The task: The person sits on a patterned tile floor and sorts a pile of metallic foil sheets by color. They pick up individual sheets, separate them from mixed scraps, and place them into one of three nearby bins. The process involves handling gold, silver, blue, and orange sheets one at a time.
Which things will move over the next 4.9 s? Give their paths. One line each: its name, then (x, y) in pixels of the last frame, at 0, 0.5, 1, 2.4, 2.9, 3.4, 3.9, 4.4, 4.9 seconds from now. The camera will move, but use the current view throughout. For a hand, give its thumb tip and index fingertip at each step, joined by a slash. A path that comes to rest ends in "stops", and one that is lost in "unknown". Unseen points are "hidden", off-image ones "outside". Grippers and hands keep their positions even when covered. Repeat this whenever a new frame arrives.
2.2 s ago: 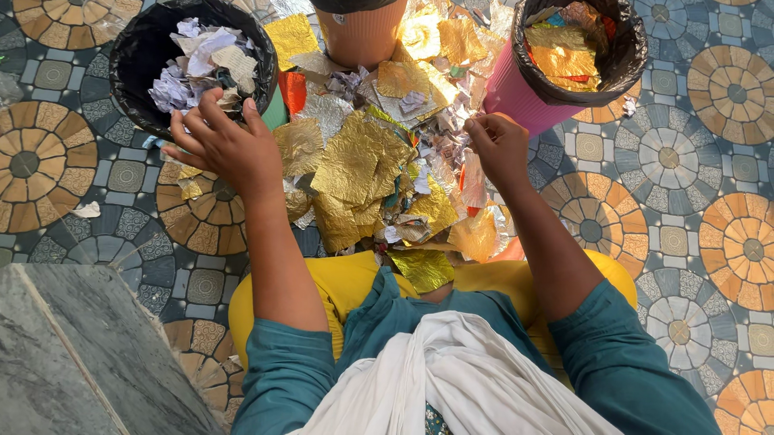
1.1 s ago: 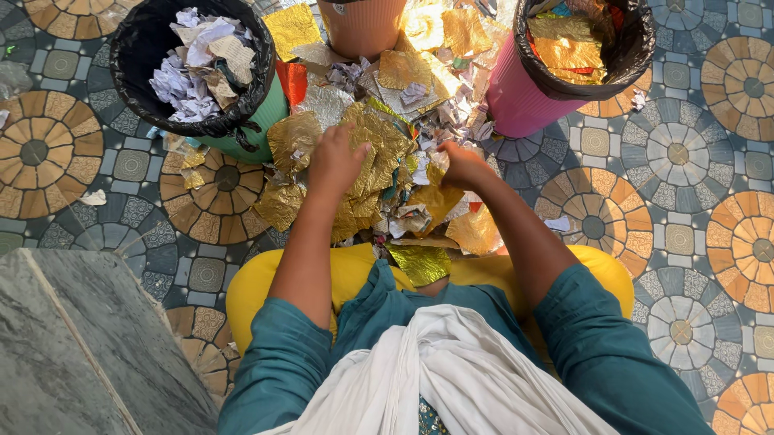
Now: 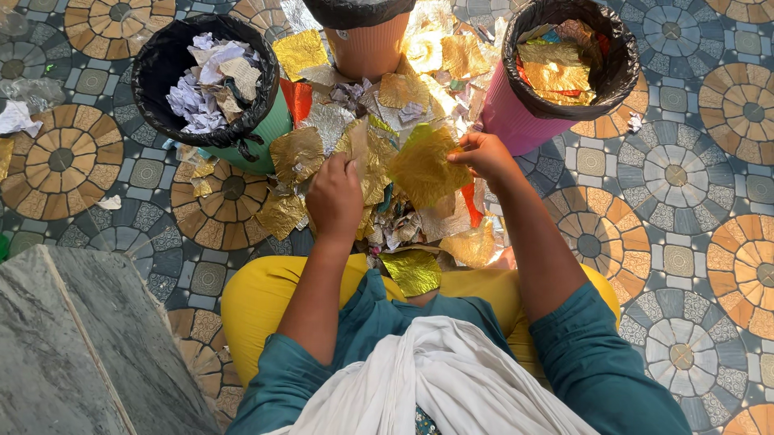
gold foil sheet with silver back: (428, 166) (417, 151) (408, 170) (394, 159) (407, 156) (408, 153) (411, 176) stops
left hand: (352, 164)/(343, 158) (378, 164)/(396, 174) (390, 174)/(388, 168) (378, 160)/(359, 155) (383, 168)/(387, 161) (381, 165)/(395, 165) (387, 172)/(388, 175) (385, 176)/(380, 163) (379, 170)/(380, 168)
right hand: (450, 158)/(458, 148) (454, 147)/(443, 134) (433, 160)/(439, 159) (435, 146)/(444, 141) (395, 186)/(394, 165) (388, 188)/(390, 153) (425, 165)/(432, 131) (420, 167)/(427, 142) (418, 178)/(418, 166)

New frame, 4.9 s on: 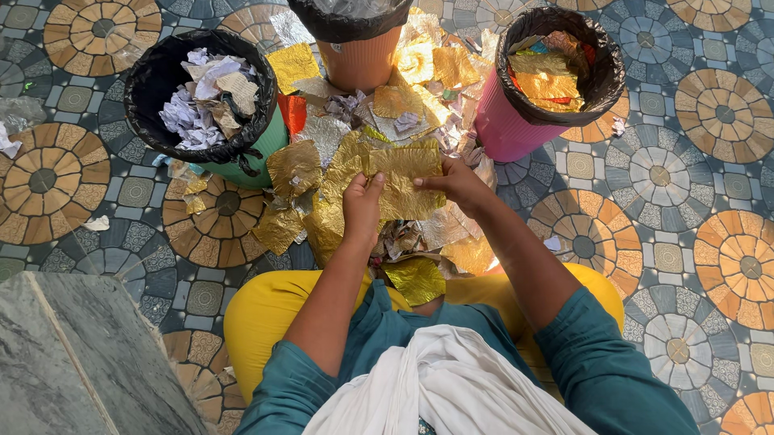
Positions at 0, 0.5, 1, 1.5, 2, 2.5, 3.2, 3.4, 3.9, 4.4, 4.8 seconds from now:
gold foil sheet with silver back: (406, 181) (404, 167) (426, 167) (564, 80) (545, 37) (545, 37) (535, 48) (536, 50) (546, 81) stops
crinkled gold and silver foil sheet: (443, 226) (443, 226) (443, 226) (443, 226) (443, 226) (443, 226) (443, 226) (443, 226) (443, 226) (433, 216) (432, 188)
left hand: (380, 176)/(380, 174) (335, 167)/(367, 167) (388, 178)/(389, 176) (385, 176)/(387, 171) (383, 179)/(361, 161) (394, 212)/(366, 172) (398, 208)/(370, 174) (396, 209)/(369, 174) (395, 215)/(370, 167) (370, 202)/(363, 177) (394, 216)/(378, 185)
right hand: (419, 184)/(418, 172) (417, 175)/(417, 157) (447, 159)/(447, 141) (574, 107)/(587, 94) (571, 105)/(589, 93) (580, 93)/(593, 84) (556, 31)/outside (568, 36)/(556, 30) (552, 105)/(530, 84) (432, 206)/(448, 198) (440, 192)/(441, 173)

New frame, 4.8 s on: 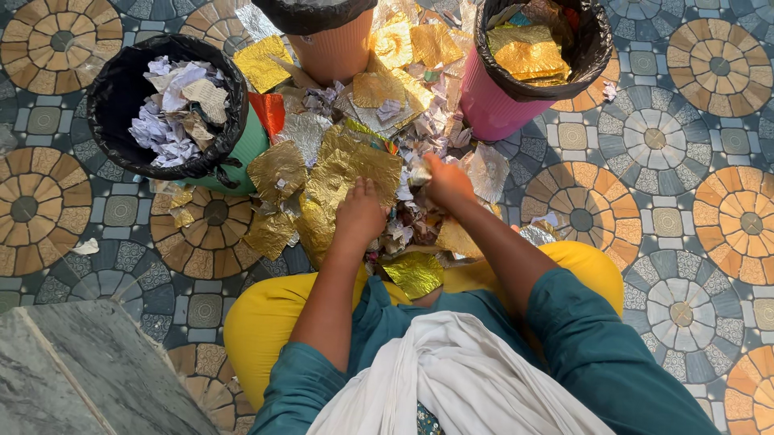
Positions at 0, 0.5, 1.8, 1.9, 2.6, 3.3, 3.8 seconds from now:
crinkled gold and silver foil sheet: (422, 176) (411, 167) (399, 159) (397, 164) (402, 174) (417, 185) (412, 177)
left hand: (386, 209)/(366, 179) (399, 186)/(374, 166) (376, 170)/(379, 170) (384, 181)/(379, 174) (388, 182)/(367, 170) (395, 191)/(399, 187) (386, 186)/(390, 186)
right hand: (429, 180)/(429, 160) (429, 163)/(418, 150) (424, 157)/(429, 137) (424, 164)/(425, 139) (411, 180)/(408, 160) (433, 148)/(431, 145) (438, 142)/(434, 136)

